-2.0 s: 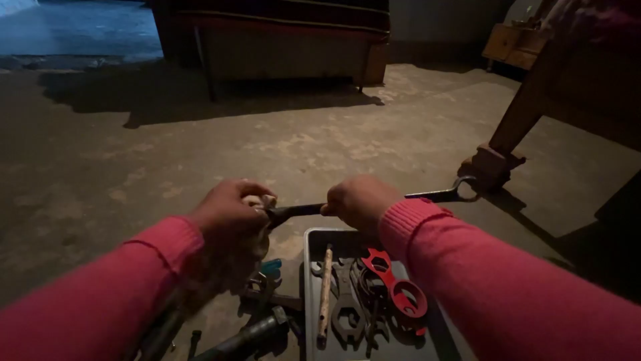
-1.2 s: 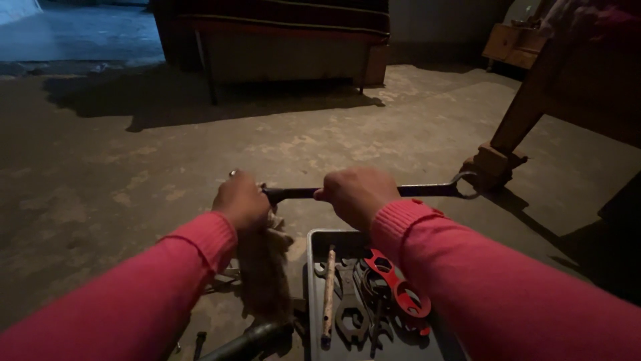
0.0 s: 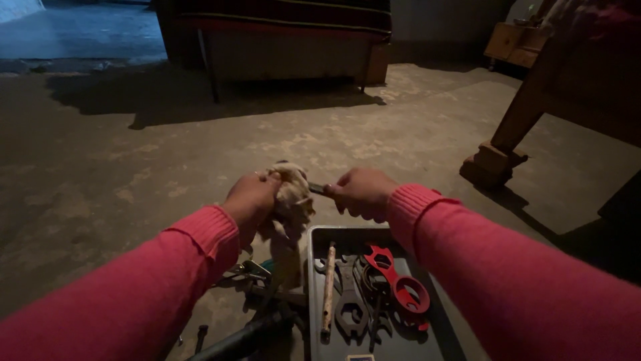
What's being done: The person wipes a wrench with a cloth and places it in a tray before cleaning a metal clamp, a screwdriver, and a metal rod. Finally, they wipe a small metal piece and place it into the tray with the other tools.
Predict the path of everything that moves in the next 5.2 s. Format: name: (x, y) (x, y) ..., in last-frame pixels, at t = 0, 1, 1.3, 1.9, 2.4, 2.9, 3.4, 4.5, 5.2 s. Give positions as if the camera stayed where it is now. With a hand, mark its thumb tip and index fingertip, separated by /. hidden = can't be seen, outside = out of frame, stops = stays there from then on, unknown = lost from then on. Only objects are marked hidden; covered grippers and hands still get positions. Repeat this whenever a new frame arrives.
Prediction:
long dark ring wrench: (376, 206) (379, 209) (370, 207) (376, 205) (374, 209) (375, 208) (366, 199) (359, 229) (353, 248)
dirty beige cloth: (287, 211) (278, 227) (274, 237) (276, 226) (279, 211) (230, 201) (291, 191) (174, 253) (276, 259)
left hand: (279, 176)/(283, 184) (276, 213)/(285, 196) (276, 222)/(286, 208) (270, 207)/(277, 191) (289, 171)/(293, 176) (288, 201)/(278, 199) (273, 171)/(296, 184) (257, 250)/(258, 244) (255, 218)/(270, 220)
right hand: (325, 186)/(342, 212) (329, 209)/(340, 208) (324, 212)/(336, 213) (325, 202)/(354, 219) (330, 197)/(353, 219) (329, 204)/(350, 213) (351, 194)/(342, 192) (308, 236)/(332, 244) (314, 233)/(323, 261)

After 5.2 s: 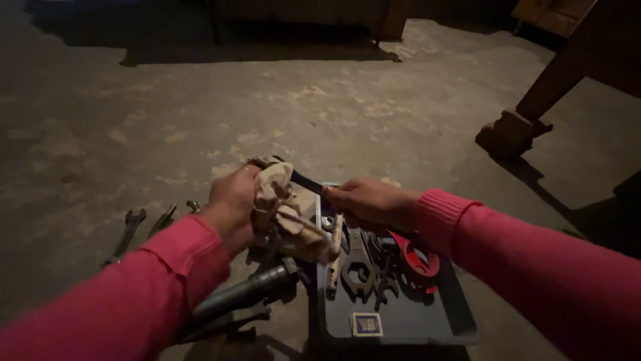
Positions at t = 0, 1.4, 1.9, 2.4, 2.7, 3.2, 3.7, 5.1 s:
long dark ring wrench: (366, 208) (297, 165) (369, 179) (408, 181) (377, 226) (346, 258) stops
dirty beige cloth: (283, 213) (302, 149) (357, 184) (329, 198) (356, 207) (351, 230) (302, 216) (229, 236)
left hand: (263, 167)/(279, 171) (309, 165)/(312, 161) (349, 213)/(346, 200) (334, 203)/(332, 180) (370, 219)/(364, 197) (359, 235)/(361, 232) (286, 173)/(300, 190) (239, 217)/(229, 201)
right hand: (325, 189)/(333, 219) (325, 122)/(293, 157) (361, 169)/(356, 172) (410, 154)/(406, 157) (362, 200)/(358, 204) (384, 192)/(370, 211) (313, 212)/(302, 214) (243, 217)/(257, 208)

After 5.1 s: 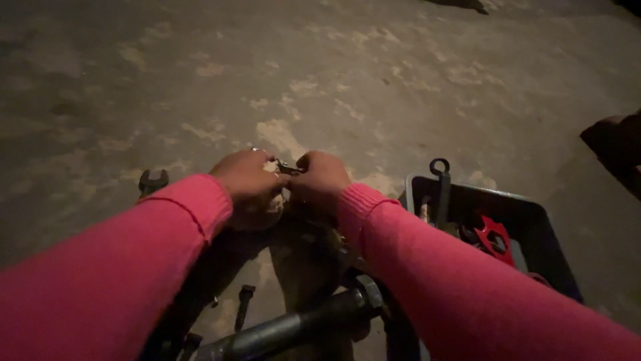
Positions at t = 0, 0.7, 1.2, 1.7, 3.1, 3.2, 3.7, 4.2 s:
dirty beige cloth: (265, 201) (273, 186) (300, 195) (331, 197) (385, 173) (389, 182) (364, 206) (344, 143)
metal band clamp: (286, 172) (293, 166) (365, 165) (401, 156) (398, 160) (403, 162) (392, 165) (379, 168)
left hand: (281, 181)/(270, 158) (281, 163)/(282, 141) (349, 177)/(360, 158) (372, 120)/(388, 127) (394, 128)/(407, 147) (396, 141)/(408, 164) (367, 167)/(379, 138) (343, 162)/(339, 144)
right hand: (284, 181)/(300, 171) (296, 186)/(296, 168) (364, 161)/(377, 189) (431, 86)/(404, 132) (407, 146)/(397, 164) (408, 143)/(396, 166) (368, 175)/(372, 178) (372, 151)/(365, 166)

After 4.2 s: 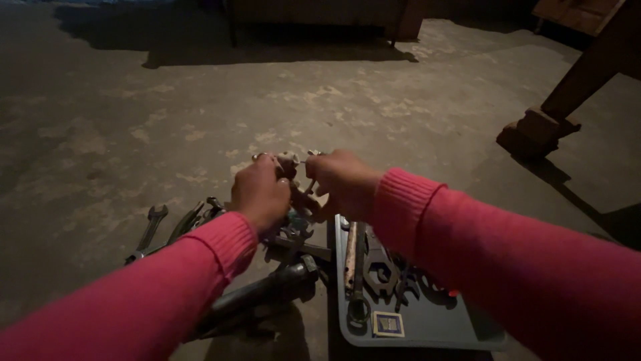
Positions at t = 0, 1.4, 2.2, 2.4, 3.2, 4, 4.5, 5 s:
dirty beige cloth: (284, 168) (300, 179) (296, 176) (282, 173) (270, 162) (301, 172) (301, 153) (281, 152)
metal band clamp: (311, 183) (317, 191) (306, 180) (296, 179) (288, 173) (311, 174) (311, 162) (293, 168)
left hand: (285, 182)/(282, 170) (284, 175)/(303, 165) (297, 185)/(294, 168) (286, 177)/(280, 157) (281, 172)/(280, 142) (304, 188)/(310, 171) (306, 165)/(305, 165) (275, 163)/(282, 149)
right hand: (301, 170)/(302, 183) (331, 202)/(316, 208) (300, 194)/(303, 204) (301, 195)/(300, 196) (292, 197)/(295, 154) (302, 205)/(312, 130) (306, 195)/(305, 133) (293, 205)/(300, 122)

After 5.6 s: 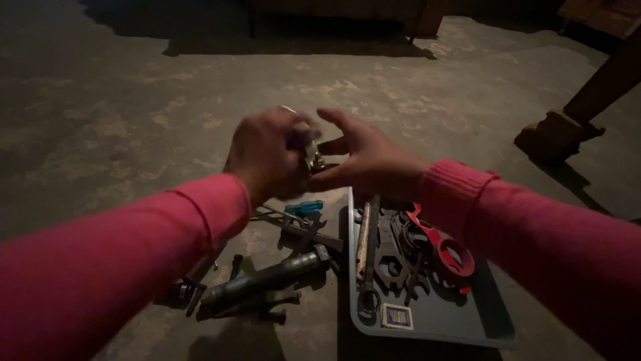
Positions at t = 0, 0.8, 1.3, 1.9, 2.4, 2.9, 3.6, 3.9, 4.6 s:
dirty beige cloth: (299, 140) (312, 146) (316, 133) (318, 134) (321, 136) (314, 148) (313, 154) (292, 187) (315, 196)
metal band clamp: (312, 153) (316, 163) (321, 153) (322, 163) (326, 165) (324, 171) (323, 170) (306, 168) (342, 182)
left hand: (298, 143)/(304, 129) (320, 162)/(318, 164) (316, 153)/(312, 152) (322, 155)/(323, 157) (321, 162)/(321, 165) (301, 172)/(312, 158) (320, 170)/(324, 169) (291, 164)/(294, 156) (312, 201)/(320, 173)
right hand: (312, 187)/(321, 110) (318, 194)/(312, 135) (321, 189)/(320, 120) (319, 187)/(321, 126) (320, 186)/(321, 138) (324, 200)/(326, 138) (325, 195)/(321, 138) (318, 204)/(309, 123) (337, 185)/(341, 203)

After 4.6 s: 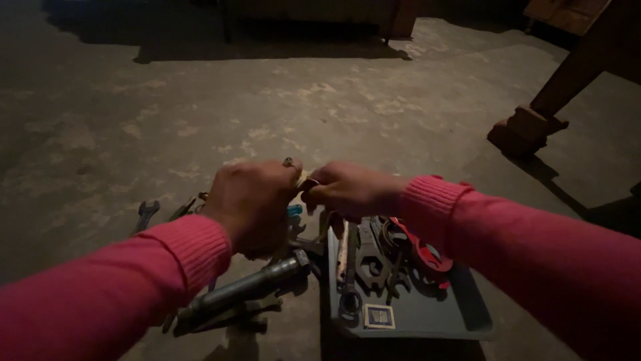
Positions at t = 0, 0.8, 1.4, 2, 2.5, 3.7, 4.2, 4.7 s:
dirty beige cloth: (285, 206) (285, 219) (275, 216) (274, 239) (247, 209) (269, 228) (274, 232) (281, 232)
metal band clamp: (312, 191) (306, 171) (318, 169) (354, 207) (326, 195) (354, 206) stops
left hand: (283, 211)/(289, 183) (277, 190)/(286, 182) (284, 179)/(283, 187) (312, 200)/(309, 205) (250, 166)/(248, 172) (290, 193)/(307, 173) (298, 185)/(314, 174) (305, 183)/(315, 179)
right hand: (307, 194)/(312, 211) (320, 160)/(305, 170) (338, 171)/(334, 173) (319, 188)/(313, 213) (317, 183)/(321, 203) (321, 188)/(310, 224) (314, 183)/(307, 209) (311, 179)/(300, 202)

